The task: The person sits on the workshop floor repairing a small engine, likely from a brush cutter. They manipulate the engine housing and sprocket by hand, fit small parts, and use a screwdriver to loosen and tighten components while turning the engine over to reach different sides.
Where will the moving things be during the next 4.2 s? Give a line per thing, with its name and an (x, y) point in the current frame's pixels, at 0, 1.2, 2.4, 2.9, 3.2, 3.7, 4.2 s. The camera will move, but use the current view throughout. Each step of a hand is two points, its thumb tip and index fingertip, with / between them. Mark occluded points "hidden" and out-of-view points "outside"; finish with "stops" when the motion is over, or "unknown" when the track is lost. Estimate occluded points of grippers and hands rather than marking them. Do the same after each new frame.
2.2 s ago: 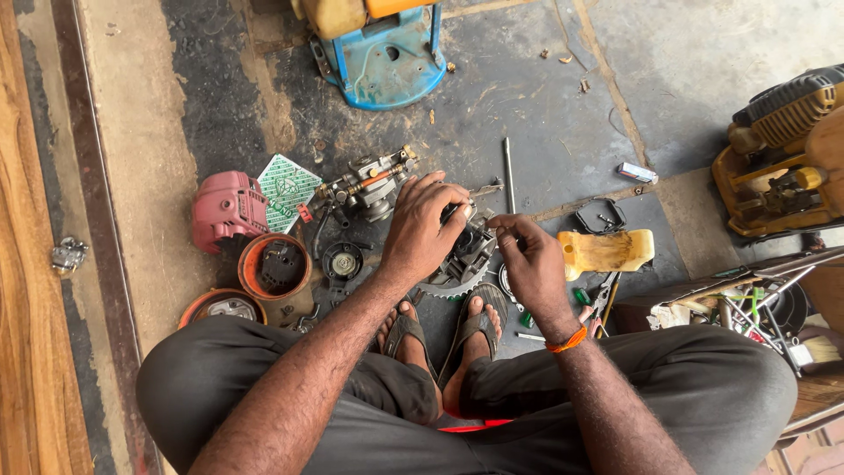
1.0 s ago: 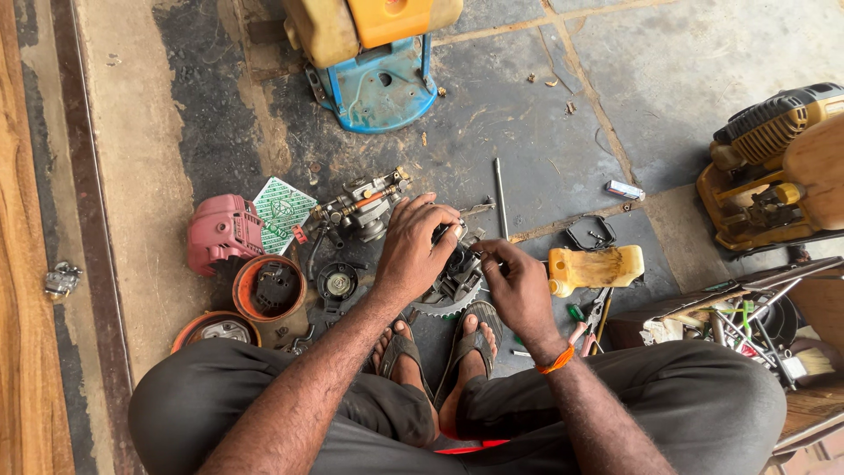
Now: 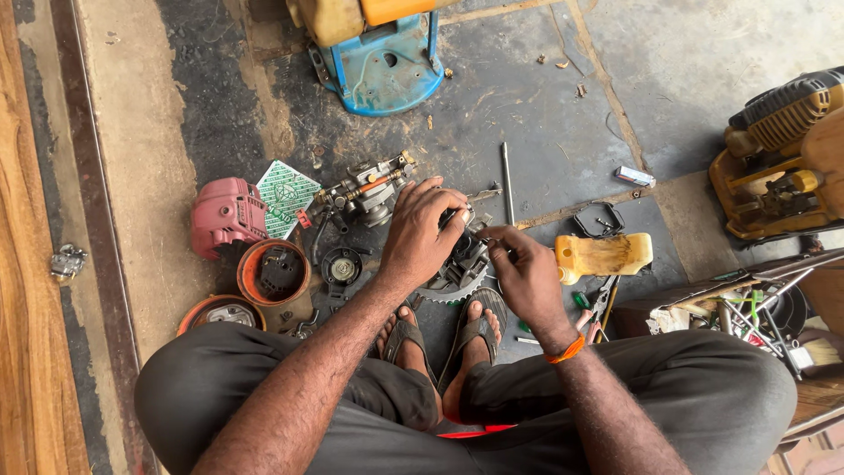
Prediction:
small grey metal engine block: (460, 257) (459, 260) (461, 250) (462, 247) (467, 246) (461, 237) (463, 240)
left hand: (462, 213)/(459, 209) (460, 209)/(459, 202) (473, 194)/(469, 194) (485, 199)/(477, 198) (482, 197)/(477, 198) (471, 196)/(467, 198) (475, 198)/(470, 198)
right hand: (492, 243)/(485, 232) (491, 243)/(486, 228) (584, 200)/(600, 201) (542, 203)/(543, 208) (512, 228)/(511, 232) (501, 230)/(498, 230) (511, 245)/(500, 233)

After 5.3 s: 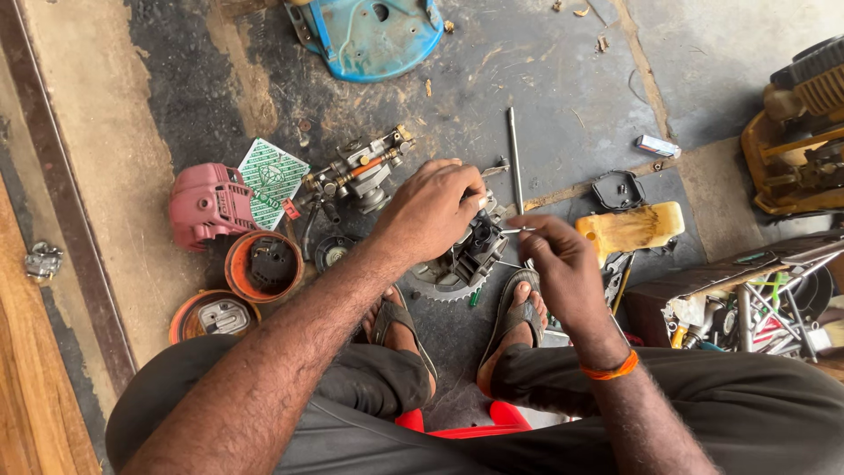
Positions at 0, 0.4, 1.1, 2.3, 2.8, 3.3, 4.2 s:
left hand: (478, 203)/(473, 198) (478, 201)/(473, 196) (475, 202)/(470, 198) (479, 204)/(470, 199) (478, 202)/(471, 198) (479, 204)/(474, 197) (475, 181)/(473, 188)
right hand: (519, 238)/(503, 224) (517, 239)/(507, 224) (496, 230)/(506, 226) (510, 220)/(519, 220) (512, 235)/(505, 222) (515, 237)/(508, 223) (557, 242)/(539, 238)

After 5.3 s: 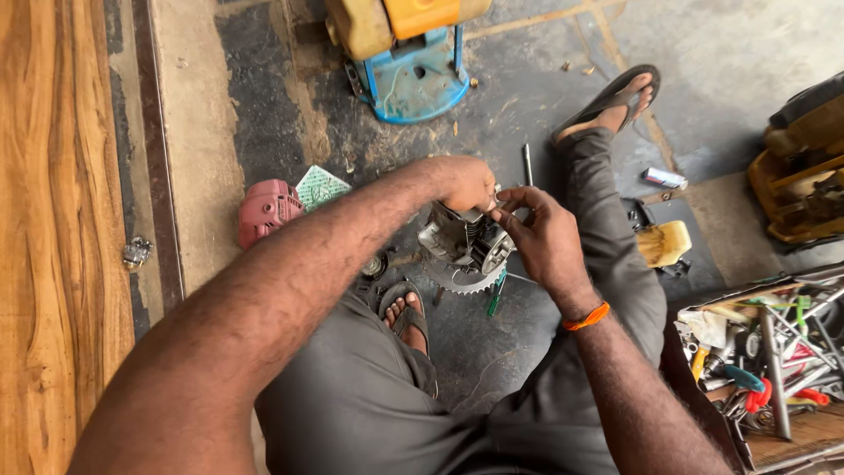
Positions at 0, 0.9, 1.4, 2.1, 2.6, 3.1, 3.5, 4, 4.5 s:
small grey metal engine block: (468, 237) (475, 238) (472, 240) (464, 224) (466, 222) (471, 234) (473, 237) (477, 235) (486, 233)
small metal Allen key: (494, 203) (473, 282) (465, 310) (465, 310) (465, 310) (465, 310) (465, 310) hidden hidden
left hand: (488, 212)/(480, 206) (492, 222)/(495, 200) (503, 227)/(497, 198) (378, 271)/(384, 278) (363, 285)/(365, 284) (501, 216)/(499, 161) (473, 238)/(491, 183) (476, 238)/(495, 184) (494, 245)/(499, 184)
right hand: (496, 219)/(505, 207) (474, 298)/(482, 306) (531, 258)/(527, 263) (503, 192)/(506, 188) (498, 195)/(501, 192) (529, 190)/(525, 190) (512, 274)/(511, 276) (546, 261)/(548, 258) (420, 313)/(413, 327)

